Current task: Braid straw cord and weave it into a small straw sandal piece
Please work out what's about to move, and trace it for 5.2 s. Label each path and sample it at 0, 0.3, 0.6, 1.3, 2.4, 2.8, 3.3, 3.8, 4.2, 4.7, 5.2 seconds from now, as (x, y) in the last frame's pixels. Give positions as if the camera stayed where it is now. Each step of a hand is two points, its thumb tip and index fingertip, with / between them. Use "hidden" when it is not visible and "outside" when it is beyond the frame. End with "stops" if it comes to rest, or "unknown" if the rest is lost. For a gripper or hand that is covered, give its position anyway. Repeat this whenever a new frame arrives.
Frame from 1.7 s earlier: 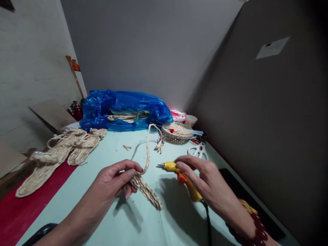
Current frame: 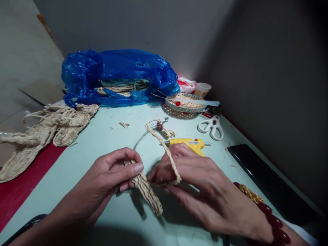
small woven straw sole with braided cord: (146, 189) (146, 188) (146, 187) (140, 180) (138, 179) (135, 175) (139, 164) (141, 174) (138, 193) (144, 191) (145, 188)
left hand: (147, 162)/(142, 167) (147, 162)/(142, 167) (148, 161)/(143, 167) (143, 166)/(137, 162) (141, 166)/(138, 160) (141, 157)/(136, 155) (138, 146)/(136, 147) (115, 134)/(120, 135) (139, 152)/(143, 157) (156, 175)/(161, 182) (154, 174)/(163, 178)
right hand: (165, 186)/(157, 195) (167, 187)/(162, 198) (166, 189)/(158, 196) (164, 189)/(155, 186) (160, 185)/(157, 189) (155, 181)/(154, 181) (151, 181)/(156, 168) (169, 174)/(169, 157) (170, 185)/(168, 164) (163, 196)/(160, 177) (170, 176)/(165, 176)

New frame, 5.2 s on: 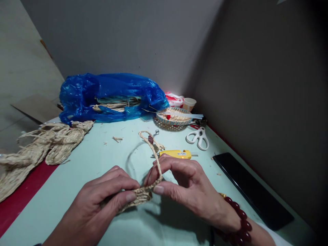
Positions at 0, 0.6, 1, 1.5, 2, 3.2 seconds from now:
small woven straw sole with braided cord: (131, 201) (129, 198) (127, 195) (136, 197) (149, 210) (129, 207)
left hand: (141, 188)/(149, 191) (138, 183)/(145, 182) (138, 178)/(142, 181) (129, 159)/(136, 165) (124, 162)/(125, 163) (136, 170)/(136, 179)
right hand: (149, 187)/(148, 188) (150, 183)/(152, 186) (151, 178)/(149, 178) (155, 170)/(158, 164) (166, 168)/(165, 159) (141, 183)/(143, 187)

